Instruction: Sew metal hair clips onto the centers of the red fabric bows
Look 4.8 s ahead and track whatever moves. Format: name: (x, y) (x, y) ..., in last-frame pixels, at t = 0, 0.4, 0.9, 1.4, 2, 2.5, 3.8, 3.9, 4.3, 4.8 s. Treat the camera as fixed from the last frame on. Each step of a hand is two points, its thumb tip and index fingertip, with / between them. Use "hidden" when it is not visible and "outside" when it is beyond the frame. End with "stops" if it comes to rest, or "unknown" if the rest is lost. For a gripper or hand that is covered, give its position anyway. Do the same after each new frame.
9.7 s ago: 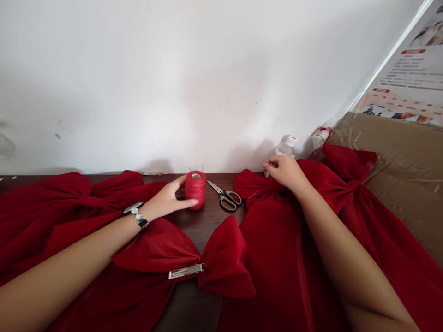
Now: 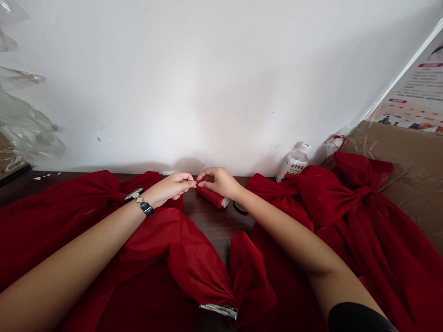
red thread spool: (213, 196) (213, 196) (213, 196) (213, 196) (213, 196) (213, 196) (213, 196) (213, 196) (205, 189) (217, 169)
black-handled scissors: (239, 207) (235, 196) (241, 194) (218, 208) (201, 198) (209, 209) (264, 188) stops
length of red thread: hidden hidden hidden hidden (188, 184) (186, 183) (188, 183) (189, 182) (193, 182) (209, 189)
left hand: (199, 185)/(195, 188) (195, 186)/(194, 191) (191, 184)/(190, 191) (187, 185)/(187, 190) (188, 188)/(187, 194) (185, 185)/(184, 190) (187, 186)/(185, 191) (188, 185)/(186, 191) (195, 182)/(193, 190) (209, 185)/(208, 195)
right hand: (201, 184)/(198, 182) (239, 200)/(237, 197) (244, 198)/(250, 200) (219, 192)/(223, 225) (199, 190)/(208, 211) (211, 195)/(215, 230) (272, 194)/(276, 189) (264, 191)/(270, 187) (201, 195)/(211, 192) (215, 173)/(220, 163)

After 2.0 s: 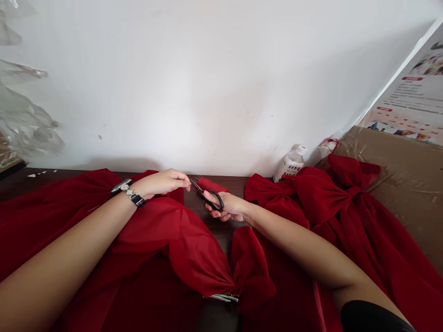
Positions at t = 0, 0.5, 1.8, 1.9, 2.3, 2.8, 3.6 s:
red thread spool: (213, 186) (213, 186) (213, 186) (213, 186) (209, 187) (219, 169) (221, 169)
black-handled scissors: (206, 196) (215, 206) (263, 187) stops
length of red thread: (190, 183) (188, 182) (190, 181) (192, 180) (196, 181) (211, 187) (219, 199)
left hand: (190, 187)/(189, 192) (187, 184)/(186, 189) (189, 184)/(187, 190) (190, 184)/(188, 189) (197, 181)/(195, 189) (211, 184)/(210, 193) (219, 198)/(217, 206)
right hand: (201, 189)/(209, 209) (213, 193)/(217, 227) (270, 194)/(273, 189) (263, 190)/(268, 187) (202, 193)/(211, 191) (215, 173)/(220, 163) (221, 198)/(220, 200)

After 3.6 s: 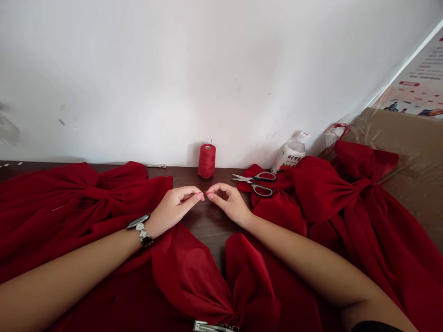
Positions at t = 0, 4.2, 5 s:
length of red thread: (205, 195) (210, 159) (205, 195)
right hand: (206, 194)/(207, 195) (212, 168)/(211, 161) (207, 196)/(207, 194)

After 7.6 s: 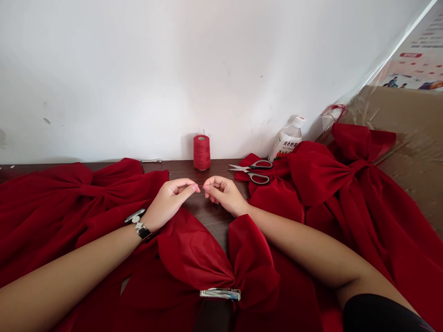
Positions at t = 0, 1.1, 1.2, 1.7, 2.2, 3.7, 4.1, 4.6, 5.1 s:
length of red thread: (201, 188) (200, 188) (201, 188) (208, 194) (211, 206) (201, 191) (200, 190) (198, 188) (201, 192)
left hand: (198, 186)/(200, 193) (199, 187)/(199, 195) (198, 185)/(198, 197) (201, 195)/(206, 192) (206, 209)/(211, 213) (203, 190)/(200, 189) (199, 189)/(198, 185) (198, 190)/(197, 183) (202, 194)/(198, 186)
right hand: (202, 186)/(205, 189) (202, 187)/(204, 191) (203, 187)/(205, 191) (203, 192)/(205, 194) (199, 199)/(202, 198) (204, 192)/(203, 195) (203, 194)/(198, 195) (206, 197)/(194, 190) (202, 194)/(204, 197)

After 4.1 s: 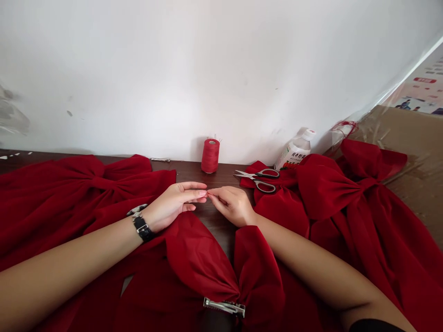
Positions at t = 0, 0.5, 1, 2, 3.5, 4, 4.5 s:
left hand: (207, 192)/(206, 187) (206, 192)/(205, 185) (209, 197)/(206, 188) (209, 196)/(205, 188) (207, 197)/(192, 193) stops

